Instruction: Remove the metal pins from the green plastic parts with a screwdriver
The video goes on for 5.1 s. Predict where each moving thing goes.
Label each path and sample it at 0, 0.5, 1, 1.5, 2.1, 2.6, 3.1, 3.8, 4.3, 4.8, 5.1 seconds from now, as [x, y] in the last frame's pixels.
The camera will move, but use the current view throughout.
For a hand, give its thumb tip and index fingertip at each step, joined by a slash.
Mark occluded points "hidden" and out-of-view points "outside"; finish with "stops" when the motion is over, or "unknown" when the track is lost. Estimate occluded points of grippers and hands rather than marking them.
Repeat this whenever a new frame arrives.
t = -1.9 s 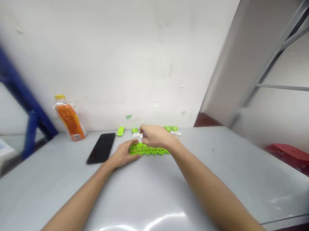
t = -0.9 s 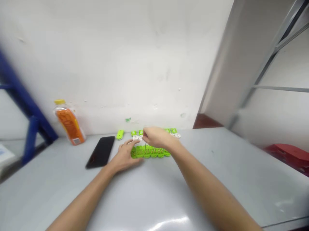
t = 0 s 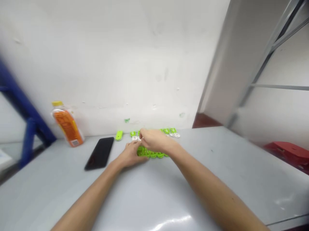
small screwdriver: [144, 142] [143, 141] [146, 144] [145, 143] [146, 143] [149, 144] [149, 144] [148, 142] [149, 143] [148, 142] [154, 140]
right hand: [143, 140]/[143, 139] [140, 140]/[141, 138] [141, 137]/[144, 137] [142, 138]/[143, 137] [144, 136]/[149, 141] [144, 136]/[150, 140] [144, 140]/[147, 138] [145, 141]/[146, 138] [146, 137]/[148, 138] [147, 140]/[147, 137] [151, 134]/[155, 138]

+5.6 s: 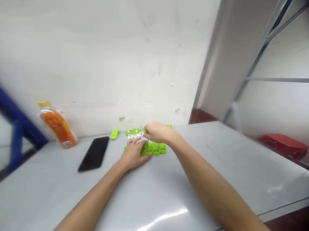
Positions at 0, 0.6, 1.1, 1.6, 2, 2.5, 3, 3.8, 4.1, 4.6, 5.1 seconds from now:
small screwdriver: [148, 141] [148, 141] [148, 141] [148, 142] [147, 140] [151, 140] [150, 140] [153, 137] [152, 138] [154, 137] [156, 138]
left hand: [150, 154]/[149, 142] [150, 154]/[149, 142] [151, 154]/[150, 143] [151, 155]/[150, 143] [151, 155]/[150, 144] [151, 154]/[149, 143] [151, 155]/[149, 143] [151, 154]/[149, 148] [152, 154]/[148, 147] [153, 155]/[150, 142] [159, 155]/[157, 141]
right hand: [147, 135]/[150, 138] [146, 135]/[150, 138] [145, 137]/[146, 134] [145, 135]/[146, 136] [146, 139]/[144, 134] [149, 135]/[153, 138] [150, 139]/[147, 134] [149, 136]/[151, 134] [151, 136]/[148, 132] [152, 132]/[155, 134] [153, 134]/[157, 136]

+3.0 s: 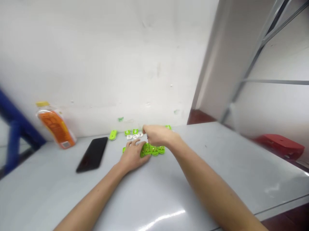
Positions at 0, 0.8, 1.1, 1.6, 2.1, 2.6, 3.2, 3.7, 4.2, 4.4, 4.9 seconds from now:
small screwdriver: [149, 141] [151, 137] [151, 138] [153, 138] [155, 138] [155, 139] [154, 137] [155, 139] [158, 138] stops
left hand: [150, 155]/[148, 144] [150, 154]/[148, 148] [150, 154]/[146, 148] [152, 155]/[149, 142] [157, 155]/[155, 141] stops
right hand: [149, 139]/[146, 134] [147, 136]/[149, 134] [150, 137]/[147, 132] [150, 132]/[154, 134] [151, 134]/[156, 136] [151, 135]/[154, 135] [152, 135]/[153, 134] [153, 135]/[153, 134] [157, 134]/[160, 137] stops

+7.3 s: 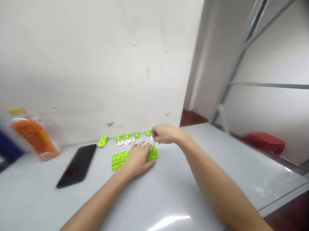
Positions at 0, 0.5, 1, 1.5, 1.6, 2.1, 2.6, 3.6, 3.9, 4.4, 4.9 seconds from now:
right hand: [159, 140]/[157, 142] [153, 141]/[155, 143] [151, 142]/[152, 142] [148, 142]/[148, 139] [147, 140]/[151, 140] [150, 142]/[149, 139] [149, 140]/[153, 140] [155, 141]/[154, 139] [153, 137]/[155, 138] [153, 138]/[153, 136] [154, 138]/[155, 139]

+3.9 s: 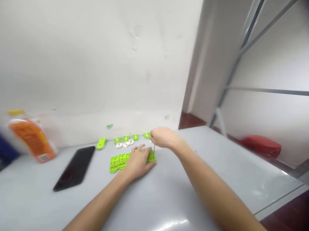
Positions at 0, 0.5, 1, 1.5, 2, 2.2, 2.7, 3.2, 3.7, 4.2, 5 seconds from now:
small screwdriver: [154, 146] [154, 146] [155, 146] [155, 144] [161, 136] [163, 138] [142, 156] [139, 157] [140, 160] [142, 169] [140, 170]
green plastic part: [114, 164] [114, 164] [114, 164] [114, 164] [114, 164] [113, 163] [121, 164] [121, 164] [123, 165] [130, 173] [134, 176]
left hand: [155, 162]/[154, 149] [155, 162]/[154, 149] [155, 162]/[154, 150] [155, 162]/[153, 147] [116, 172]/[115, 151] [115, 170]/[115, 150] [127, 174]/[127, 152] [126, 164]/[126, 150] [128, 166]/[128, 150] [134, 175]/[135, 158] [138, 181]/[141, 163]
right hand: [152, 139]/[154, 140] [152, 141]/[152, 139] [153, 141]/[154, 141] [155, 139]/[157, 141] [161, 138]/[159, 139] [162, 139]/[161, 141] [145, 155]/[141, 157] [143, 158]/[139, 161] [145, 159]/[140, 163] [143, 172]/[137, 174] [138, 172]/[141, 177]

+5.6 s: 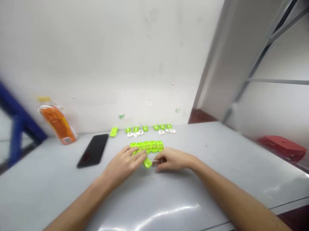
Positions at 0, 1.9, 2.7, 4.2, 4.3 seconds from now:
small screwdriver: [157, 161] [154, 147] [152, 150] [153, 160] [153, 160]
green plastic part: [147, 162] [127, 150] stops
green plastic part: [134, 146] [134, 146] [137, 151] [145, 158] [146, 158]
left hand: [137, 158]/[147, 157] [133, 152]/[132, 138] [143, 160]/[141, 141] [149, 162]/[149, 147] [150, 164]/[151, 149]
right hand: [158, 170]/[155, 169] [157, 149]/[153, 152] [156, 152]/[150, 154] [148, 161]/[155, 167] [147, 161]/[157, 167]

